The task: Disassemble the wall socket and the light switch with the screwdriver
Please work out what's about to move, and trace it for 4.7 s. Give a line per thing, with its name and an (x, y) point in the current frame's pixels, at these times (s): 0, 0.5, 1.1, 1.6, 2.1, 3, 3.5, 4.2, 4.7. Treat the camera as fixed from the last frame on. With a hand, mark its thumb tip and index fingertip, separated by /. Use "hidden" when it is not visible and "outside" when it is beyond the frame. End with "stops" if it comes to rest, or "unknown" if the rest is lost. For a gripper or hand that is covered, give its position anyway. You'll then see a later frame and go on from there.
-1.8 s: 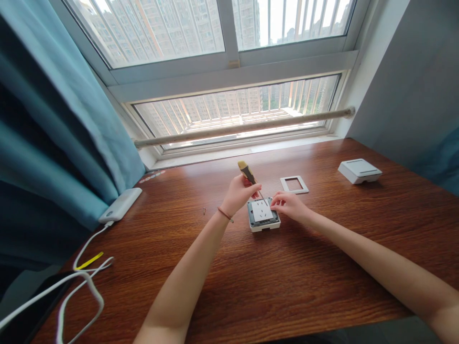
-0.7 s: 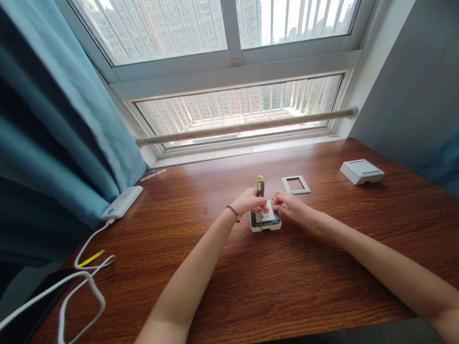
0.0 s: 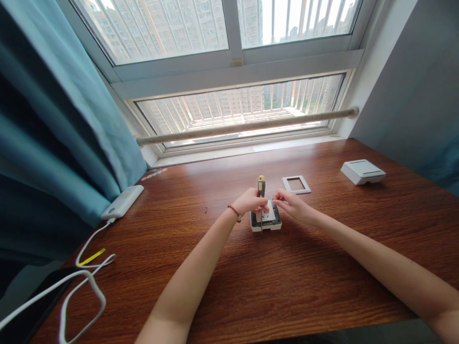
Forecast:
yellow and black screwdriver: (261, 198) (261, 197) (262, 198) (245, 191) (237, 218) (238, 217) (239, 219) (242, 215) (246, 215)
left hand: (266, 205)/(266, 204) (267, 206)/(266, 205) (268, 206)/(267, 204) (253, 192)/(251, 193) (248, 212)/(246, 219) (249, 217)/(248, 219) (250, 218)/(249, 220) (254, 215)/(252, 217) (259, 213)/(254, 218)
right hand: (273, 200)/(276, 204) (274, 209)/(275, 211) (275, 206)/(275, 209) (275, 208)/(275, 210) (274, 206)/(275, 209) (271, 205)/(273, 207) (270, 211)/(270, 210) (278, 198)/(281, 199) (278, 200)/(279, 201)

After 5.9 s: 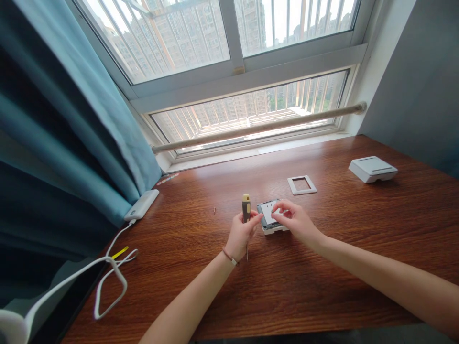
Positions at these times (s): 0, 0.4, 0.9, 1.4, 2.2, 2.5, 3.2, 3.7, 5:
yellow and black screwdriver: (246, 217) (252, 223) (200, 205) (204, 207) (296, 235) (346, 197) (354, 202) stops
small metal screw: hidden (268, 222) hidden hidden (212, 211) stops
left hand: (263, 214)/(258, 218) (270, 225)/(268, 226) (213, 208)/(208, 210) (213, 213)/(210, 215) (257, 226)/(258, 227) (205, 212)/(203, 218) (212, 211)/(210, 214) (209, 210)/(208, 212) (271, 233)/(260, 204)
right hand: (272, 215)/(273, 215) (269, 222)/(270, 222) (270, 220)/(271, 220) (271, 220)/(271, 222) (293, 211)/(293, 221) (332, 180)/(337, 186) (337, 189)/(342, 182) (336, 189)/(341, 185) (281, 233)/(275, 197)

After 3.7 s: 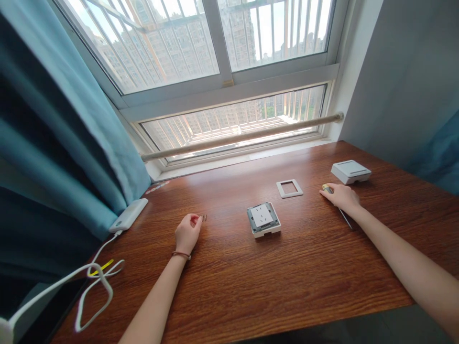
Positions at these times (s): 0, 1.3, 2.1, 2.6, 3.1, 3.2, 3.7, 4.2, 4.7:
socket module with grey rim: (262, 215) (262, 216) (263, 223) (274, 203) (281, 203) (279, 206) (276, 212) (274, 212) (273, 210)
white socket back box: (266, 229) (265, 228) (264, 230) (263, 224) (238, 211) (236, 213) (240, 218) (242, 222) (246, 220)
left hand: (200, 217)/(199, 219) (261, 236)/(250, 207) (258, 243)/(248, 211) (260, 241)/(244, 206) (238, 221)/(218, 203) (234, 220)/(213, 204) (249, 230)/(219, 207) (254, 236)/(236, 218) (255, 244)/(266, 240)
right hand: (321, 190)/(325, 186) (270, 235)/(264, 200) (273, 241)/(266, 203) (279, 223)/(276, 193) (289, 218)/(282, 195) (287, 222)/(279, 198) (285, 229)/(276, 205) (286, 232)/(274, 200) (267, 239)/(262, 217)

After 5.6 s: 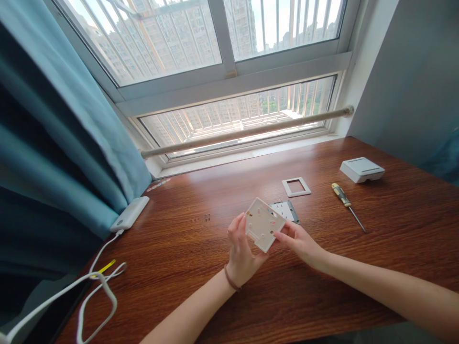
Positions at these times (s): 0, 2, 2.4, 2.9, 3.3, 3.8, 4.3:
white socket back box: (263, 225) hidden (176, 205) stops
white square cover frame: (296, 186) (296, 186) (295, 186) (294, 182) (276, 205) (280, 207) (282, 211)
right hand: (275, 233)/(267, 220) (280, 221)/(276, 219) (301, 195)/(296, 190) (296, 195)/(289, 193) (285, 218)/(276, 212) (288, 204)/(287, 197) (291, 208)/(288, 200)

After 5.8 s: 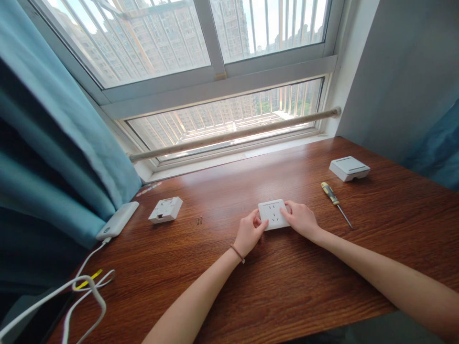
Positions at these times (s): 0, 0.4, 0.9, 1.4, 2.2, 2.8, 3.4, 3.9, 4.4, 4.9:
socket module with grey rim: (273, 214) (273, 214) (272, 211) (270, 209) (249, 194) (188, 203) (186, 203) (184, 204) stops
white socket back box: (166, 210) (166, 210) (166, 210) (166, 210) (166, 210) (166, 210) (166, 210) (156, 209) stops
white square cover frame: (273, 214) (273, 214) (272, 211) (270, 209) (249, 194) (188, 203) (186, 203) (184, 204) stops
left hand: (269, 221)/(266, 211) (269, 223)/(265, 209) (268, 219)/(263, 207) (264, 215)/(261, 204) (241, 203)/(240, 196) (183, 210)/(179, 203) (182, 209)/(176, 205) (178, 211)/(174, 209) (168, 210)/(168, 212) (166, 219)/(167, 210)
right hand: (283, 208)/(283, 205) (282, 207)/(279, 206) (279, 206)/(278, 203) (276, 209)/(276, 206) (275, 211)/(274, 200) stops

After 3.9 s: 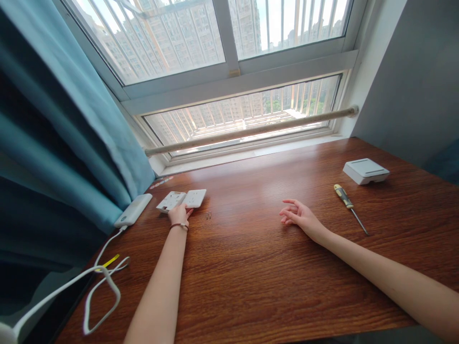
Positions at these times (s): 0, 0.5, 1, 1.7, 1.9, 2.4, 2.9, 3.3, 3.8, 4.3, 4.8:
white light switch box: (366, 171) (366, 171) (366, 171) (366, 171) (366, 171) (366, 171) (366, 171) (363, 169) (348, 165) (293, 191) (272, 207)
left hand: (188, 205)/(184, 202) (179, 203)/(179, 205) (177, 211)/(178, 203) (194, 209)/(198, 195) (197, 207)/(200, 196) (199, 206)/(198, 193) (250, 214)/(259, 206) (320, 222)/(332, 207) (350, 196)/(338, 171) (294, 234)/(284, 204) (271, 246)/(262, 216)
right hand: (284, 211)/(284, 203) (284, 212)/(284, 203) (284, 212)/(283, 203) (284, 212)/(283, 204) (284, 212)/(283, 204) (283, 212)/(283, 204) (330, 173)/(328, 169) (354, 179)/(394, 162) (345, 174)/(379, 158) (297, 211)/(312, 186) (283, 231)/(284, 208)

